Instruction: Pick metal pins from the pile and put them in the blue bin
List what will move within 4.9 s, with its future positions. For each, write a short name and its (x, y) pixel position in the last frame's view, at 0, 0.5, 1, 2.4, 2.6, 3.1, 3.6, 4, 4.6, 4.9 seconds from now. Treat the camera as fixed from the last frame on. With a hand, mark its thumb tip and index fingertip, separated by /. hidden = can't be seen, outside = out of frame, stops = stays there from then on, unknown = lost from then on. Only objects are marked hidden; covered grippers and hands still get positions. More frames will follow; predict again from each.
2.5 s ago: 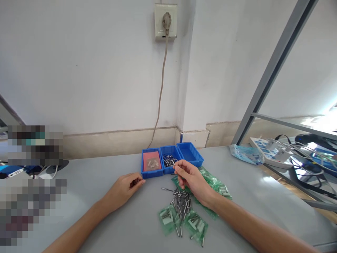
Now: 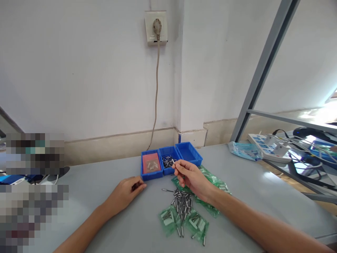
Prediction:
metal pin: (167, 190) (167, 190) (167, 190) (171, 174) (170, 173) (170, 172) (166, 178) (167, 176) (167, 174) (167, 179)
left hand: (146, 184)/(143, 189) (146, 184)/(143, 189) (148, 186)/(148, 190) (150, 190)/(147, 194) (150, 189)/(146, 196) (148, 187)/(144, 198) (148, 192)/(148, 192) (146, 193)/(146, 192) stops
right hand: (176, 163)/(175, 169) (175, 165)/(179, 171) (170, 180)/(172, 180) (172, 174)/(172, 175) (171, 175)/(171, 176) (172, 173)/(170, 176) (171, 179)/(170, 180) (169, 177)/(167, 179) (169, 177)/(169, 177) (171, 179)/(171, 180)

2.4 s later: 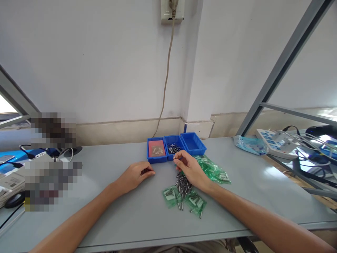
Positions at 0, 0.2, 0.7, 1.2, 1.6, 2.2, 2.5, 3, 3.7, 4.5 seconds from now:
metal pin: (175, 158) (175, 157) (174, 156) (171, 162) (172, 159) (171, 157) (171, 162) (171, 158) (169, 162) (172, 158)

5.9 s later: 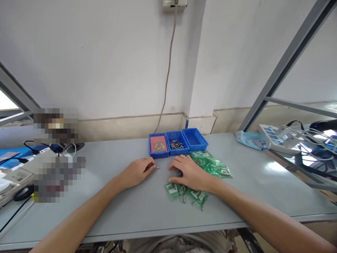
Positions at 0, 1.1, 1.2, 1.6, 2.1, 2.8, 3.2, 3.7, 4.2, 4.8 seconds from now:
small green plastic bag of parts: (173, 190) (173, 190) (173, 190) (173, 190) (170, 171) (167, 166) (163, 160) (162, 161) (169, 155) (169, 155)
left hand: (155, 166)/(153, 169) (159, 169)/(157, 169) (159, 169)/(157, 169) (161, 170)/(159, 171) (160, 169)/(160, 171) (159, 170)/(160, 169) (159, 171)/(159, 167) (158, 166)/(160, 167) (165, 161)/(165, 163) (163, 162)/(166, 161)
right hand: (169, 179)/(172, 172) (169, 164)/(173, 165) (169, 163)/(173, 164) (166, 175)/(169, 166) (168, 176)/(171, 167) (167, 167)/(170, 164) (166, 162)/(167, 161) (166, 167)/(165, 164) (170, 162)/(170, 162) (172, 158)/(169, 160)

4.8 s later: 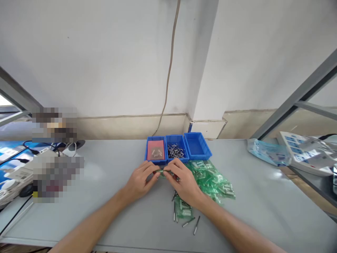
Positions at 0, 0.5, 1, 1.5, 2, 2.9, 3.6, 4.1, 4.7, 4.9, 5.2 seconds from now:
small green plastic bag of parts: (162, 172) (161, 174) (162, 171) (165, 168) (168, 170) (169, 173) (171, 173) (169, 172) stops
left hand: (158, 174)/(160, 173) (157, 175)/(159, 175) (154, 171)/(156, 169) (158, 166)/(160, 164) (160, 174)/(161, 165) (164, 177)/(162, 179) (165, 178)/(163, 179) (163, 175)/(163, 176) (162, 173)/(161, 176) (162, 172)/(163, 174) (162, 172)/(162, 171)
right hand: (167, 172)/(163, 173) (164, 175)/(161, 175) (167, 171)/(169, 175) (167, 166)/(173, 173) (167, 174)/(174, 179) (170, 177)/(173, 180) (172, 177)/(172, 179) (172, 177)/(171, 177) (170, 175)/(172, 178) (171, 172)/(173, 176) (171, 171)/(177, 176)

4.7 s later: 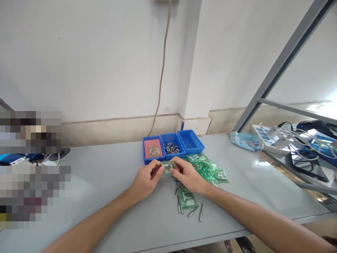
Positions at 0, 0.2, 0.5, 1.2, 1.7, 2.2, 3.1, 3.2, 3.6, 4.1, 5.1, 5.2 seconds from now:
left hand: (164, 167)/(162, 171) (163, 166)/(163, 169) (163, 166)/(163, 167) (163, 166)/(162, 168) (162, 165)/(160, 169) (164, 167)/(163, 170) (164, 167)/(162, 171) (163, 167)/(162, 171) (164, 167)/(163, 171) (162, 165)/(160, 170) (159, 165)/(162, 161) (161, 168)/(164, 159)
right hand: (171, 168)/(173, 171) (171, 165)/(174, 169) (172, 164)/(178, 169) (169, 167)/(175, 170) (169, 167)/(175, 172) (170, 166)/(176, 173) (169, 169)/(177, 172) (168, 170)/(176, 173) (169, 171)/(176, 173) (168, 170)/(174, 172) (172, 162)/(173, 160) (172, 162)/(173, 159)

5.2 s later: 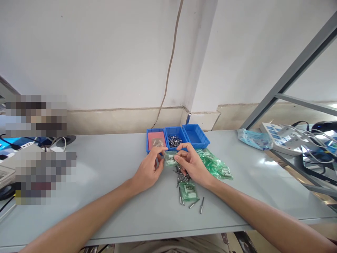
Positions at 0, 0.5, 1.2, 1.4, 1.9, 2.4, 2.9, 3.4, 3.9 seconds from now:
small green plastic bag of parts: (170, 158) (168, 157) (167, 158) (167, 159) (171, 162) (183, 151) (194, 141) stops
left hand: (164, 160)/(168, 152) (165, 157)/(168, 158) (168, 161)/(168, 159) (165, 158)/(162, 168) (163, 157)/(164, 169) (173, 170)/(178, 164) (172, 170)/(173, 167) (169, 165)/(170, 165) (170, 167)/(172, 158)
right hand: (176, 155)/(177, 152) (175, 158)/(173, 159) (176, 155)/(173, 156) (172, 160)/(172, 158) (179, 154)/(175, 156) (195, 139)/(198, 131) (177, 161)/(174, 160) (177, 162)/(177, 165) (179, 157)/(178, 161)

